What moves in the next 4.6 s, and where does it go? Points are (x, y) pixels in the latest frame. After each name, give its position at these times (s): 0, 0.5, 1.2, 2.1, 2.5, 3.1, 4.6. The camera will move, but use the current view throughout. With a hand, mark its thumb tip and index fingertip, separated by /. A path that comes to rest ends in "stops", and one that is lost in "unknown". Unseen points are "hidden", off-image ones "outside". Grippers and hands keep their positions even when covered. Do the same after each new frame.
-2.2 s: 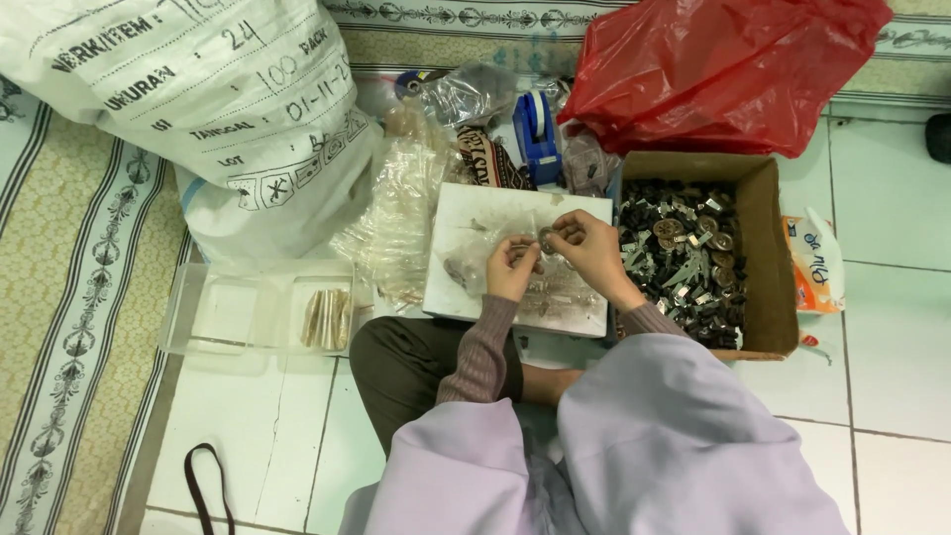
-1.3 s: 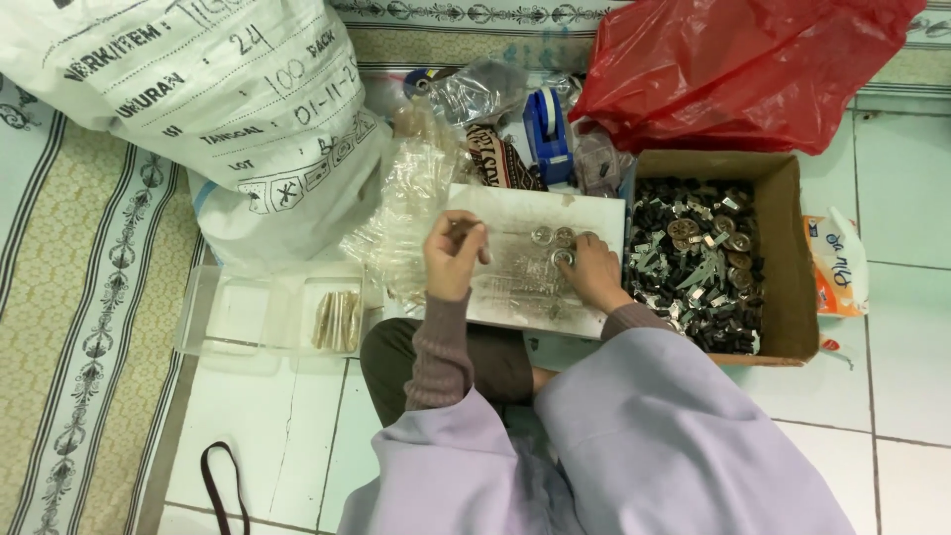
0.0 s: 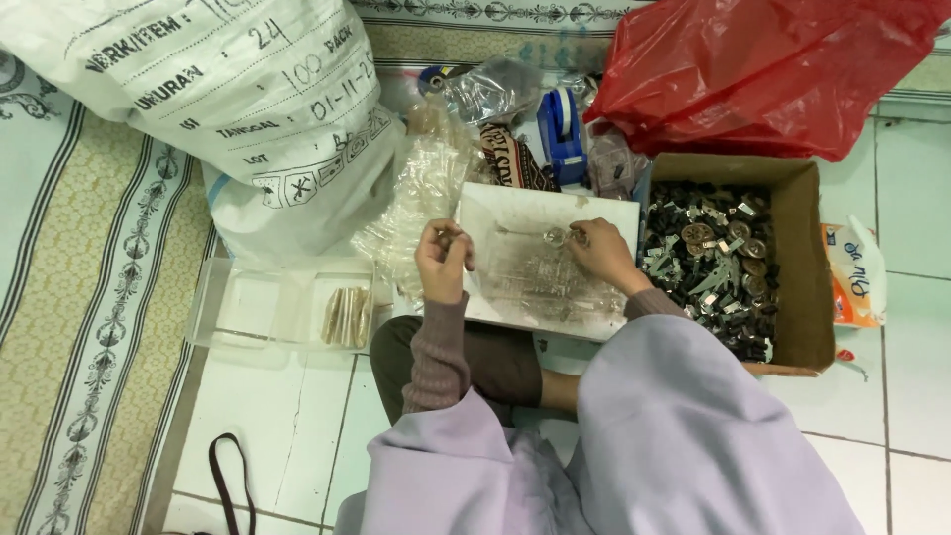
small clear plastic bag: (458, 250) (533, 239) (501, 246) (480, 245) (548, 257) (503, 250) (518, 259)
round metal disc: (575, 236) (568, 238) (554, 240) hidden hidden hidden hidden
left hand: (463, 238)/(458, 234) (526, 242)/(523, 235) (540, 239)/(539, 234) (489, 224)/(484, 218) (544, 252)/(540, 246) (540, 241)/(536, 237) (561, 246)/(559, 242)
right hand: (571, 242)/(575, 227) (560, 251)/(565, 236) (572, 231)/(553, 230) (580, 249)/(592, 233) (583, 254)/(587, 232) (561, 247)/(566, 232) (607, 216)/(609, 210)

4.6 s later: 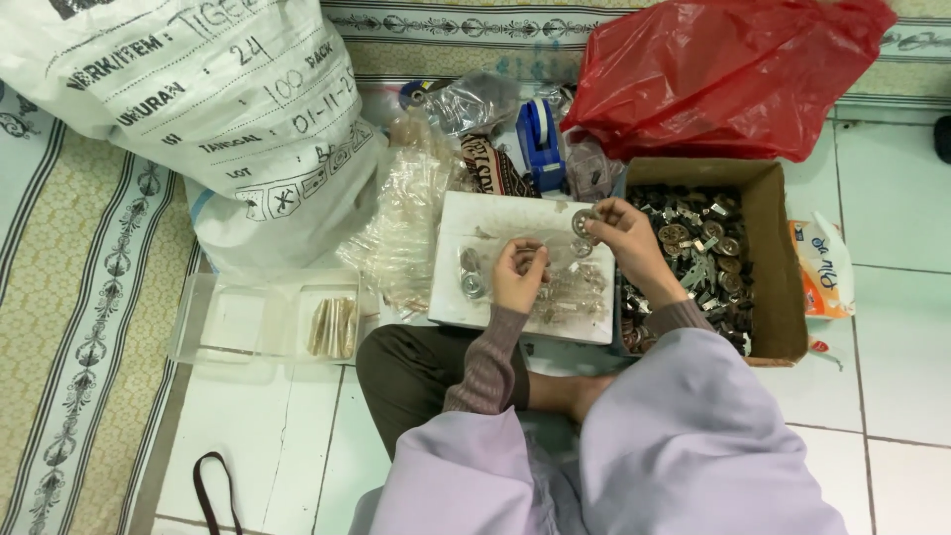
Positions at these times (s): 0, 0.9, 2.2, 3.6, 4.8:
small clear plastic bag: (502, 265) (488, 257) (544, 228) (572, 254) (569, 266)
left hand: (544, 250)/(541, 247) (472, 238)/(468, 236) (528, 243)/(522, 238) (567, 251)/(565, 233) (548, 260)/(548, 254)
right hand: (585, 220)/(587, 214) (580, 258)/(598, 245) (525, 293)/(528, 260) (616, 269)/(610, 259) (601, 244)/(595, 236)

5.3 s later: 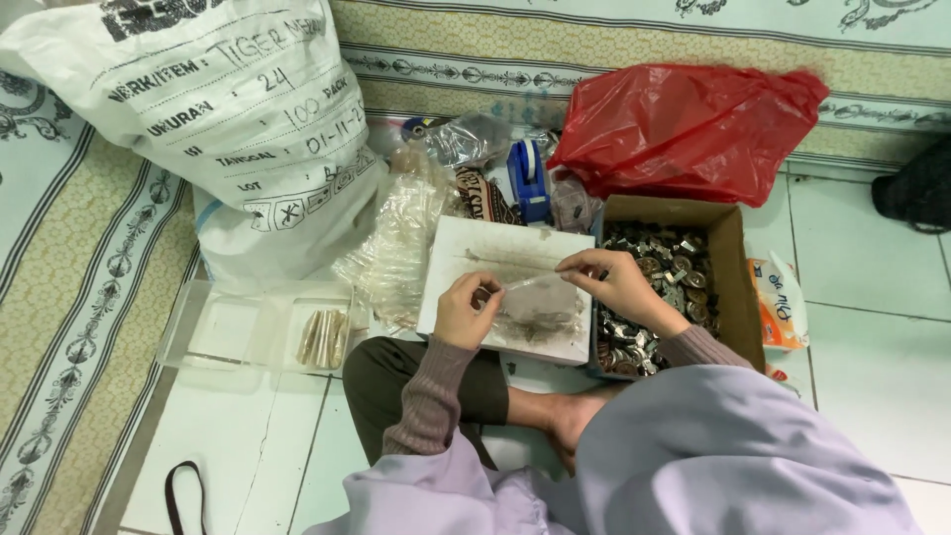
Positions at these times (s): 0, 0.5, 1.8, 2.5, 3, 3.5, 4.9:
small clear plastic bag: (535, 294) (532, 294) (545, 290) (554, 290) (536, 297) (539, 296) (546, 290)
left hand: (500, 291)/(498, 288) (506, 300)/(500, 294) (508, 277)/(508, 273) (537, 277)/(549, 266) (503, 275)/(509, 287) (502, 275)/(505, 291) (525, 289)/(518, 281)
right hand: (569, 276)/(560, 268) (565, 286)/(555, 280) (593, 268)/(588, 261) (587, 282)/(584, 274) (591, 304)/(570, 303) (575, 286)/(576, 287) (598, 273)/(578, 283)

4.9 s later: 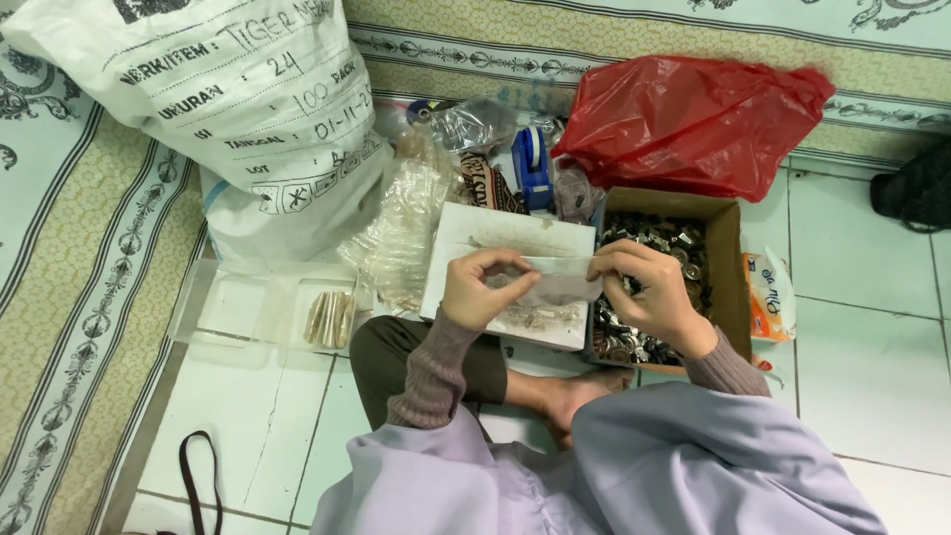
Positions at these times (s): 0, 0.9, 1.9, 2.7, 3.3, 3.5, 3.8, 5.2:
small clear plastic bag: (556, 281) (541, 291) (545, 280) (541, 283) (538, 283) (533, 286) (532, 289) (547, 284)
left hand: (535, 279)/(528, 271) (534, 287)/(550, 277) (531, 278)/(540, 248) (518, 274)/(531, 257) (522, 272)/(531, 261) (527, 283)/(523, 262) (521, 286)/(530, 278) (546, 285)/(540, 265)
right hand: (609, 266)/(588, 276) (572, 281)/(569, 283) (559, 297)/(543, 261) (565, 279)/(559, 271) (558, 283)/(552, 260) (564, 279)/(547, 269) (566, 267)/(542, 276) (563, 272)/(560, 268)

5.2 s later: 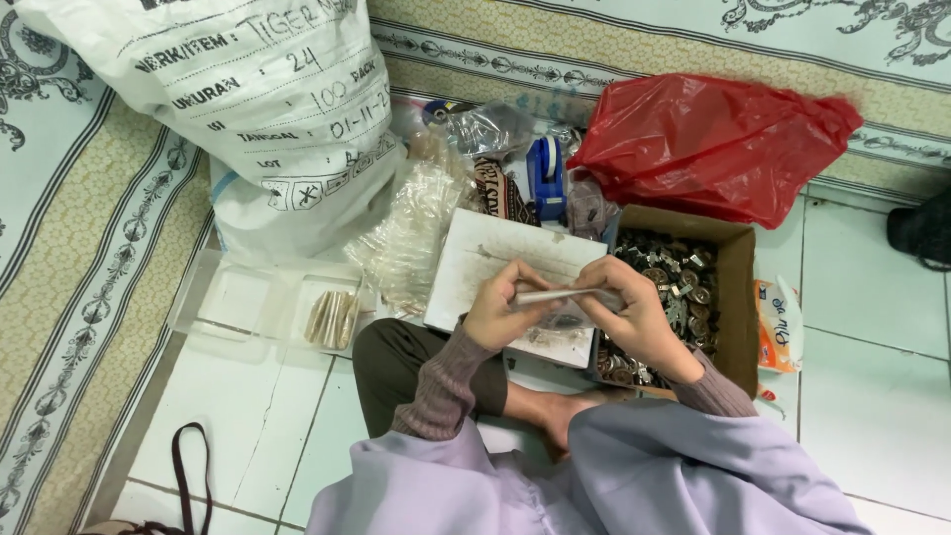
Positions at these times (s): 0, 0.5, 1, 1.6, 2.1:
left hand: (558, 308)/(553, 287) (554, 314)/(560, 302) (555, 288)/(560, 279) (554, 303)/(560, 314) (560, 273)/(544, 312)
right hand: (576, 295)/(574, 291) (591, 291)/(578, 300) (589, 302)/(579, 274) (605, 287)/(592, 285) (602, 302)/(588, 280)

